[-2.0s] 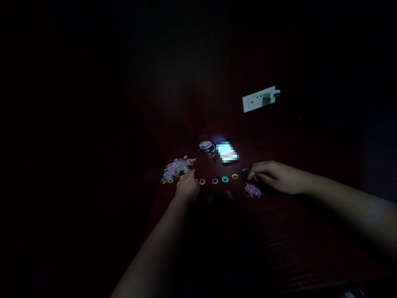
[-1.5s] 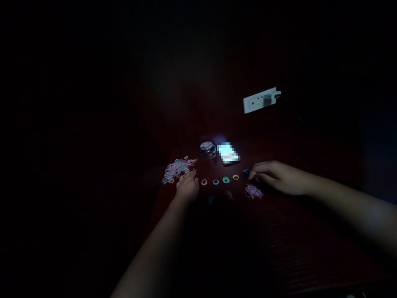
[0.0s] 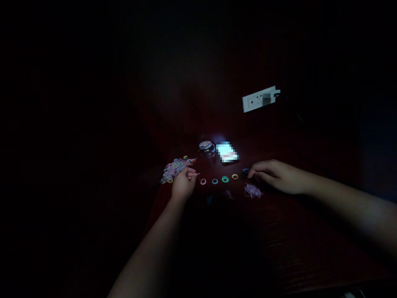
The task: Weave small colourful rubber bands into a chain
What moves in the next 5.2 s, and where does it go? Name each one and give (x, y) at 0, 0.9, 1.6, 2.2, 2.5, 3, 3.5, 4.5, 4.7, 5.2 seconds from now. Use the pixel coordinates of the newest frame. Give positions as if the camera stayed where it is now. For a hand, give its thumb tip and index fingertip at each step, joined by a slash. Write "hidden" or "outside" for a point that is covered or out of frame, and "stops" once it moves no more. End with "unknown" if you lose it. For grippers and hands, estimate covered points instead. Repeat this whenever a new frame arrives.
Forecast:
pink rubber band: (197, 174) (202, 173) (233, 180) (234, 178) (234, 178) (235, 180) (235, 181) stops
left hand: (196, 175)/(196, 174) (200, 173)/(201, 173) (230, 180)/(230, 178) (230, 181)/(230, 180) (230, 181)/(230, 179) (231, 183)/(231, 181) (230, 184)/(232, 181) (229, 184)/(229, 182) (230, 185)/(229, 183) (234, 185)/(229, 185)
right hand: (255, 176)/(249, 180) (253, 177)/(250, 180) (236, 183)/(235, 182) (239, 180)/(237, 182) (239, 179)/(239, 182) (241, 181)/(240, 183) (241, 183)/(241, 184) (242, 184)/(242, 185) (243, 184)/(243, 186) (239, 185)/(240, 185)

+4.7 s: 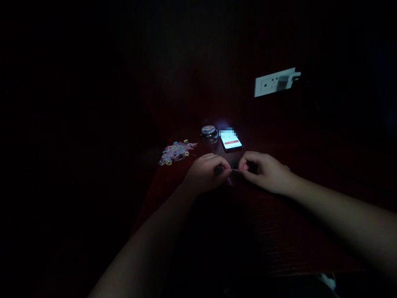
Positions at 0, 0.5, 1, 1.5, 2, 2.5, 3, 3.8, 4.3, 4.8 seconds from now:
pink rubber band: (235, 170) (235, 171) (235, 172) (234, 171) (235, 169) (235, 168) (234, 168) (230, 179) (227, 179) (226, 178)
left hand: (230, 171)/(228, 169) (233, 172)/(229, 171) (233, 170)/(230, 171) (233, 170)/(231, 171) (232, 169)/(230, 170) (232, 171)/(231, 170) (231, 172)/(231, 172) (227, 178)/(229, 179) (222, 177)/(226, 177) (220, 175)/(226, 175)
right hand: (243, 171)/(243, 173) (239, 172)/(240, 172) (236, 175)/(238, 174) (237, 173)/(238, 173) (239, 173)/(239, 174) (238, 168)/(239, 171) (238, 167)/(239, 170) (242, 162)/(244, 166) (241, 165)/(242, 166) (241, 165)/(241, 167)

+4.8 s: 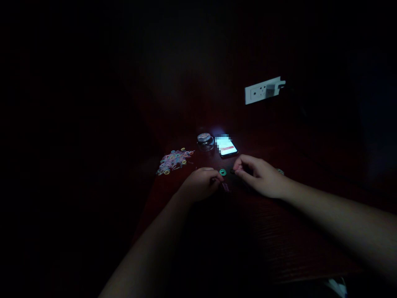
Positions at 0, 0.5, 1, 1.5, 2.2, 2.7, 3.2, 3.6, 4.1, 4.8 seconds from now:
pink rubber band: hidden hidden hidden hidden (192, 173) (227, 174) (231, 175) (231, 174) (231, 174) (228, 188)
left hand: (218, 182)/(223, 182) (223, 187)/(230, 187) (224, 188)/(231, 189) (188, 173)/(193, 163) (193, 171)/(193, 173) (226, 176)/(223, 175) (231, 182)/(229, 175) (228, 179)/(229, 176) (225, 178)/(227, 177) (225, 184)/(228, 186)

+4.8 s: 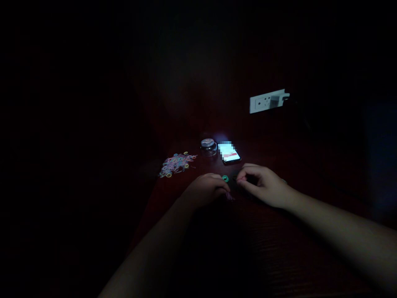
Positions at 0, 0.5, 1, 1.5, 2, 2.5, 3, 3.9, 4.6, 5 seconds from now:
blue-violet rubber band: hidden hidden hidden hidden hidden hidden hidden (209, 164) (233, 177) (233, 180)
left hand: (227, 191)/(230, 193) (227, 193)/(230, 193) (219, 191)/(231, 190) (226, 197)/(229, 194) (200, 174)/(205, 170) (194, 174)/(196, 166) (193, 177)/(195, 170) (205, 172)/(211, 164) (226, 180)/(233, 172) (229, 181)/(231, 180)
right hand: (238, 182)/(239, 185) (239, 182)/(240, 185) (238, 191)/(236, 193) (240, 203)/(234, 204) (240, 201)/(233, 201) (238, 198)/(232, 196) (240, 191)/(237, 189) (239, 183)/(237, 182) (237, 179)/(238, 183) (236, 182)/(236, 187)

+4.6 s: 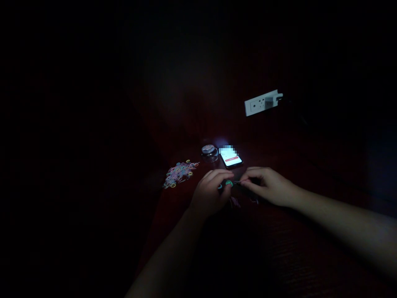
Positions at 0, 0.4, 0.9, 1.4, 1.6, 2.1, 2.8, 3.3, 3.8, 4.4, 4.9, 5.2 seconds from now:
blue-violet rubber band: (237, 182) (237, 185) (238, 186) (238, 186) (238, 186) (238, 186) (237, 186) (239, 187) (239, 187) (254, 178) hidden hidden
left hand: (230, 185)/(236, 177) (234, 186)/(236, 185) (240, 194)/(238, 186) (235, 188)/(236, 187) (234, 187)/(236, 187) (233, 187)/(235, 187) (232, 187)/(233, 187) (234, 188)/(234, 189) (235, 189)/(235, 189) (221, 182)/(222, 182) (213, 175)/(215, 177) (180, 179)/(184, 174)
right hand: (242, 183)/(243, 188) (241, 186)/(241, 191) (241, 187)/(242, 193) (241, 187)/(240, 192) (241, 187)/(240, 193) (241, 186)/(241, 192) (242, 186)/(241, 190) (242, 186)/(240, 188) (242, 187)/(242, 190) (260, 180)/(262, 182) (268, 164)/(269, 167) (258, 155)/(260, 159)

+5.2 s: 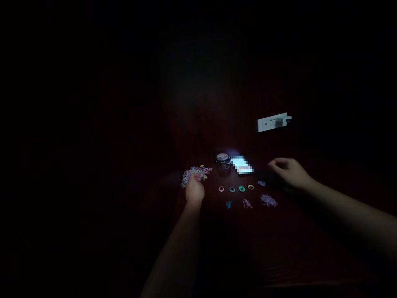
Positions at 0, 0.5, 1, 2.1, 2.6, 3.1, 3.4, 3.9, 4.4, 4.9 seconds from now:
pale green rubber band: hidden hidden hidden (202, 182) (210, 180) (249, 186) (250, 184) (252, 185) stops
left hand: (197, 180)/(200, 177) (195, 186)/(196, 181) (197, 185)/(200, 184) (202, 186)/(202, 184) (209, 181)/(210, 180) (245, 186)/(247, 185) (246, 185)/(247, 185) (251, 188)/(253, 180) stops
right hand: (269, 165)/(270, 170) (271, 168)/(272, 172) (275, 164)/(275, 169) (280, 160)/(278, 166) (282, 157)/(278, 166) (254, 188)/(249, 183) (255, 185)/(253, 186) (256, 186)/(254, 187) (257, 187)/(256, 187) (258, 187)/(258, 188)

